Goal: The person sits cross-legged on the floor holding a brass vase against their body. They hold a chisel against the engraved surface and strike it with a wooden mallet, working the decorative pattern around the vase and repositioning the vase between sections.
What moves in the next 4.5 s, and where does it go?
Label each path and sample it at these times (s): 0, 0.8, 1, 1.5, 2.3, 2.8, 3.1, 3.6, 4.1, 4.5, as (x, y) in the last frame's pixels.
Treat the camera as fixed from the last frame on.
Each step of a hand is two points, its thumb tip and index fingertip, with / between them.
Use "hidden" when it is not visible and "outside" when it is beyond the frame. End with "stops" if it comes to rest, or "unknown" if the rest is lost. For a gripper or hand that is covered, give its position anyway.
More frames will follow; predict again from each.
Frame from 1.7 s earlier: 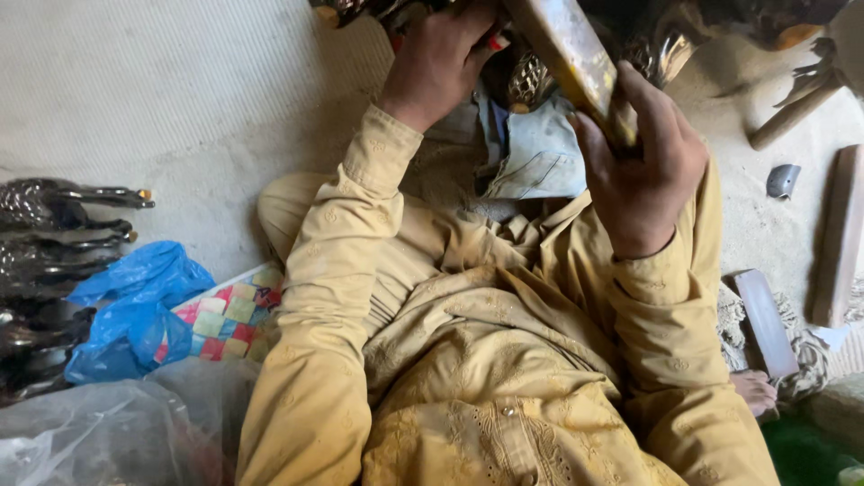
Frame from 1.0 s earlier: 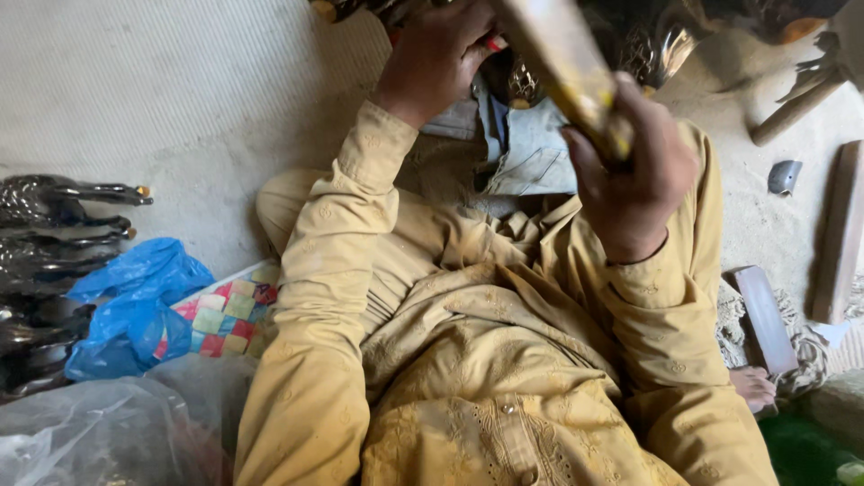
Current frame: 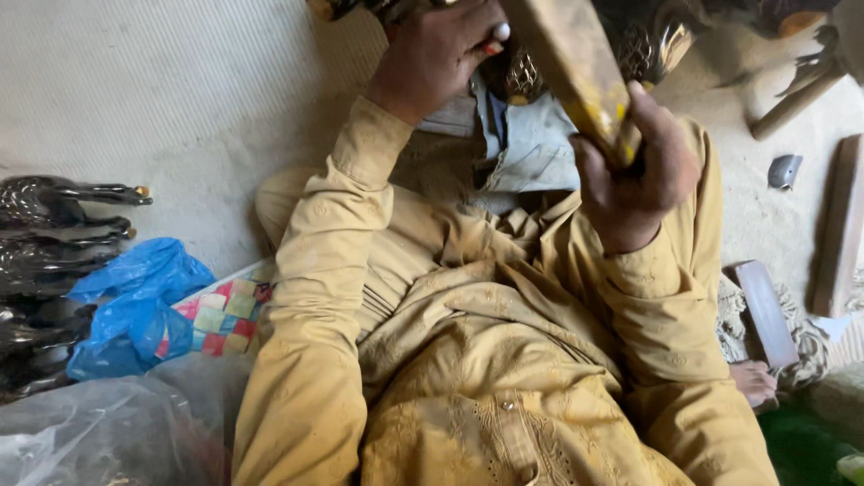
engraved brass vase: (628, 22) (628, 22) (628, 22) (628, 22) (628, 22) (628, 22) (628, 22) (628, 22) outside outside
small chisel with red band: (493, 43) (491, 53) (481, 55) (482, 55) (482, 59) (487, 57) (422, 83) (319, 125) outside outside
wooden mallet stick with yellow handle: (581, 70) (562, 71) (538, 63) (541, 69) (553, 65) (557, 68) (531, 92) (505, 229) (526, 226) (526, 226)
left hand: (499, 51)/(494, 30) (496, 58)/(490, 42) (488, 53)/(488, 36) (485, 55)/(477, 45) (473, 49)/(480, 48) (481, 57)/(491, 39) (467, 66)/(476, 54) (346, 108)/(329, 115) outside outside
right hand: (569, 131)/(627, 87) (561, 132)/(617, 96) (561, 131)/(611, 91) (560, 129)/(605, 89) (562, 129)/(601, 88) (557, 129)/(599, 93) (549, 146)/(584, 108) (552, 257)/(552, 223) (694, 38)/(708, 1) (680, 14)/(659, 35)

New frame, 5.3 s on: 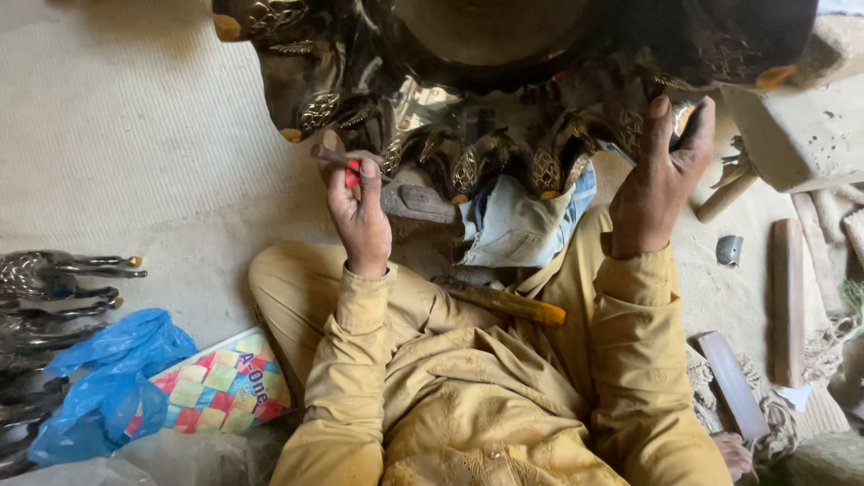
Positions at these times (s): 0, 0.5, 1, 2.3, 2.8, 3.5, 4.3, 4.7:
engraved brass vase: (499, 74) (399, 86) stops
small chisel with red band: (347, 165) (372, 217) (487, 141) (506, 134) (504, 134) (500, 136) (489, 140) (489, 142)
wooden mallet stick with yellow handle: (502, 301) (502, 301) (489, 307) (616, 178) (604, 177) (569, 165) (562, 165) (561, 165)
left hand: (368, 166)/(374, 164) (389, 194)/(383, 186) (507, 140)/(501, 118) (515, 151)/(534, 122) (508, 146)/(530, 121) (512, 152)/(523, 121) (506, 153)/(516, 128) (509, 154)/(514, 126)
right hand: (663, 104)/(656, 108) (597, 236)/(615, 233) (525, 321)/(517, 291) (612, 218)/(633, 202) (602, 224)/(619, 203) (606, 221)/(610, 196) (608, 239)/(613, 207) (604, 233)/(606, 202)

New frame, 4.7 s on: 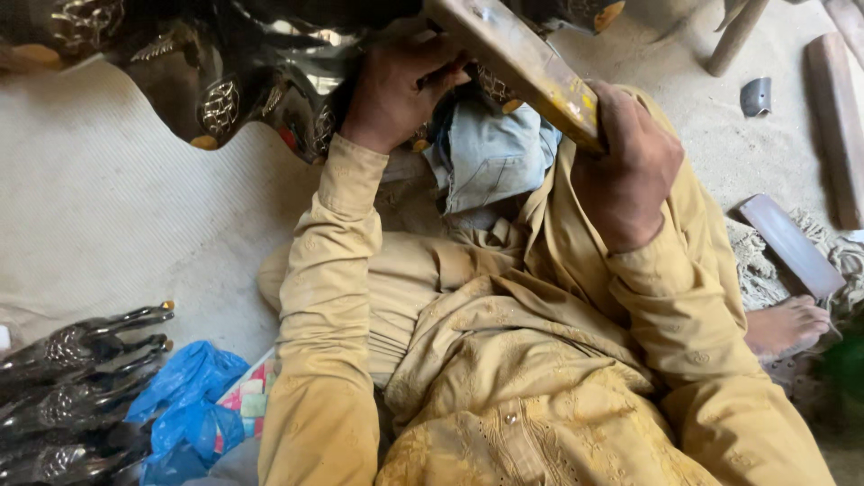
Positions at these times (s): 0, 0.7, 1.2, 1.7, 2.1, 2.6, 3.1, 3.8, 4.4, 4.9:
small chisel with red band: (443, 72) (440, 75) (440, 74) (439, 78) (447, 71) (443, 74) (447, 79) (440, 82) (436, 89) (428, 92)
wooden mallet stick with yellow handle: (520, 68) (515, 66) (514, 63) (508, 68) (572, 69) (545, 68) (542, 75) (505, 69) (514, 83) (501, 82)
left hand: (469, 77)/(464, 44) (467, 77)/(461, 51) (465, 77)/(460, 54) (463, 80)/(459, 51) (461, 81)/(457, 52) (459, 77)/(453, 58) (462, 84)/(459, 58) (461, 88)/(460, 65) (458, 87)/(449, 73) (457, 86)/(446, 71)
right hand: (597, 128)/(587, 92) (598, 123)/(585, 98) (589, 117)/(580, 94) (588, 121)/(582, 107) (594, 133)/(602, 102) (588, 119)/(599, 87) (586, 123)/(593, 97) (587, 139)/(582, 97) (580, 141)/(587, 103) (574, 134)/(577, 106)

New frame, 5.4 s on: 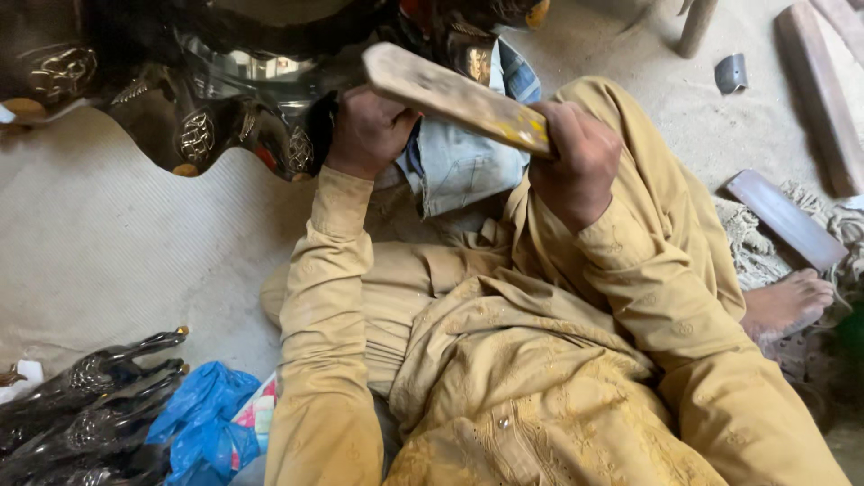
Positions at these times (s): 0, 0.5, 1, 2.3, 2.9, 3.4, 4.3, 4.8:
engraved brass vase: (270, 61) (270, 61) (270, 61) (270, 61) (270, 61) (270, 61) outside outside
small chisel with red band: (402, 115) hidden hidden (471, 222) (447, 240) (427, 255) (111, 159) (110, 156)
wooden mallet stick with yellow handle: (459, 101) (458, 115) (466, 113) (637, 94) (625, 64) (677, 109) (682, 114) (684, 117)
left hand: (427, 104)/(425, 89) (424, 111)/(425, 97) (429, 111)/(428, 97) (476, 220)/(471, 211) (468, 194)/(472, 186) (434, 244)/(429, 235) (122, 167)/(173, 166) (127, 153)/(138, 147)
right hand: (541, 129)/(535, 110) (535, 125)/(538, 114) (543, 125)/(547, 114) (643, 107)/(666, 102) (627, 78)/(660, 77) (682, 109)/(711, 116) outside outside

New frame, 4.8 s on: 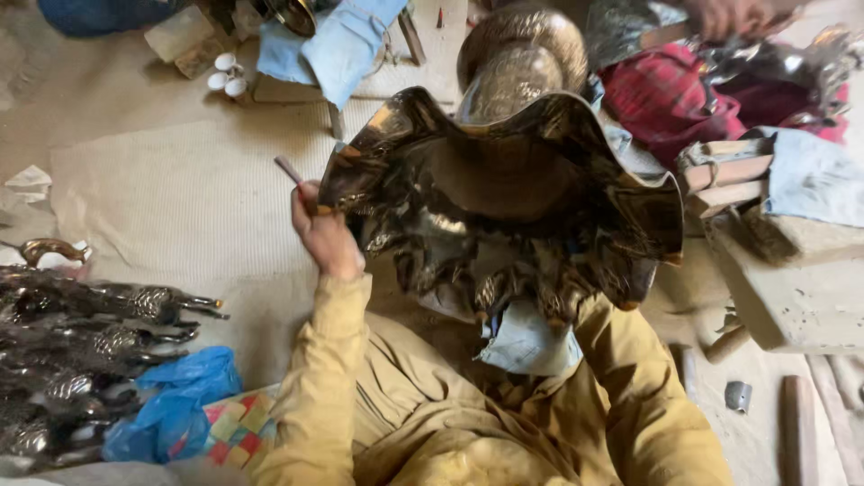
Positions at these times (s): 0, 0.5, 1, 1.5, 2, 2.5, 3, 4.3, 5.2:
engraved brass vase: (506, 169) (500, 280) (509, 346) (497, 366) (501, 360) (501, 360) (501, 360) (520, 319) (517, 308)
small chisel with red band: (297, 181) (269, 306) (328, 343) (351, 350) (421, 260) (417, 230) (427, 197) (469, 345) (486, 376)
wooden mallet stick with yellow handle: (690, 375) (690, 375) (690, 375) (690, 375) (690, 375) (690, 375) (690, 375) (700, 430) (721, 374)
low wooden bench: (445, 308) (445, 308) (445, 308) (445, 308) (460, 253) (463, 230) (476, 172) (448, 215) (448, 215)
left hand: (308, 186)/(316, 185) (276, 312)/(304, 307) (331, 338)/(355, 344) (347, 341)/(366, 350) (428, 256)/(438, 255) (428, 207)/(430, 228) (434, 182)/(440, 200) (478, 368)/(478, 341) (491, 405)/(500, 361)
right hand: (541, 129)/(516, 123) (568, 325)/(533, 313) (579, 351)/(526, 336) (601, 315)/(587, 320) (575, 290)/(558, 282) (563, 262)/(556, 253) (529, 241)/(521, 232) outside/(729, 479) (711, 407)/(722, 419)

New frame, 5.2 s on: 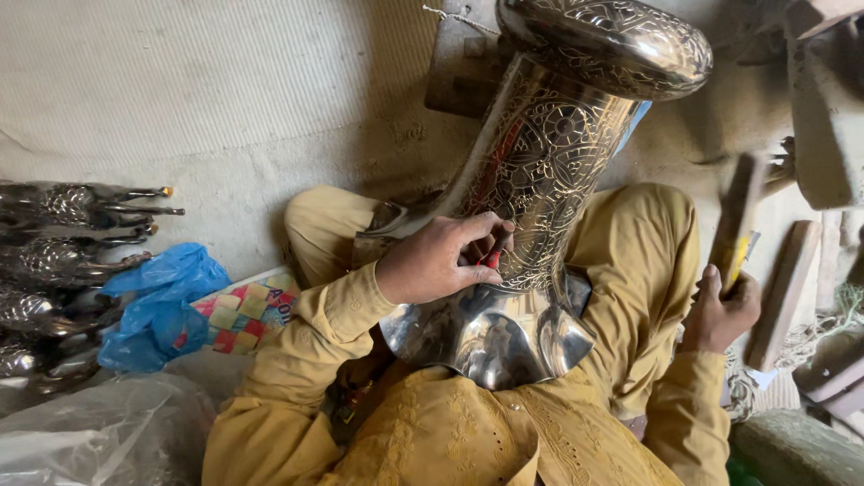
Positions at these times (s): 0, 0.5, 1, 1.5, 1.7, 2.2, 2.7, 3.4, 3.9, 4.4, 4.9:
small chisel with red band: (495, 254) (501, 264) (504, 266) (501, 263) (501, 263) (502, 272) (513, 276) (490, 254) stops
wooden mallet stick with yellow handle: (737, 227) (623, 219) (561, 230) (600, 203) (596, 205) (552, 231) (611, 231) (579, 197) (544, 199) (529, 202) (534, 186)
left hand: (502, 282)/(511, 237) (503, 279)/(528, 243) (510, 287)/(518, 250) (508, 288)/(509, 246) (506, 288)/(511, 241) (507, 293)/(512, 253) (503, 307)/(523, 267) (501, 274)/(496, 233) (503, 274)/(493, 245) (504, 274)/(490, 244) (505, 273)/(496, 240)
right hand: (712, 256)/(719, 264) (604, 264)/(622, 249) (591, 265)/(605, 238) (594, 253)/(596, 240) (587, 260)/(586, 242) (581, 266)/(586, 251) (583, 272)/(584, 262) (578, 276)/(602, 226) (606, 265)/(609, 228) (602, 250)/(615, 210) (598, 252)/(603, 228)

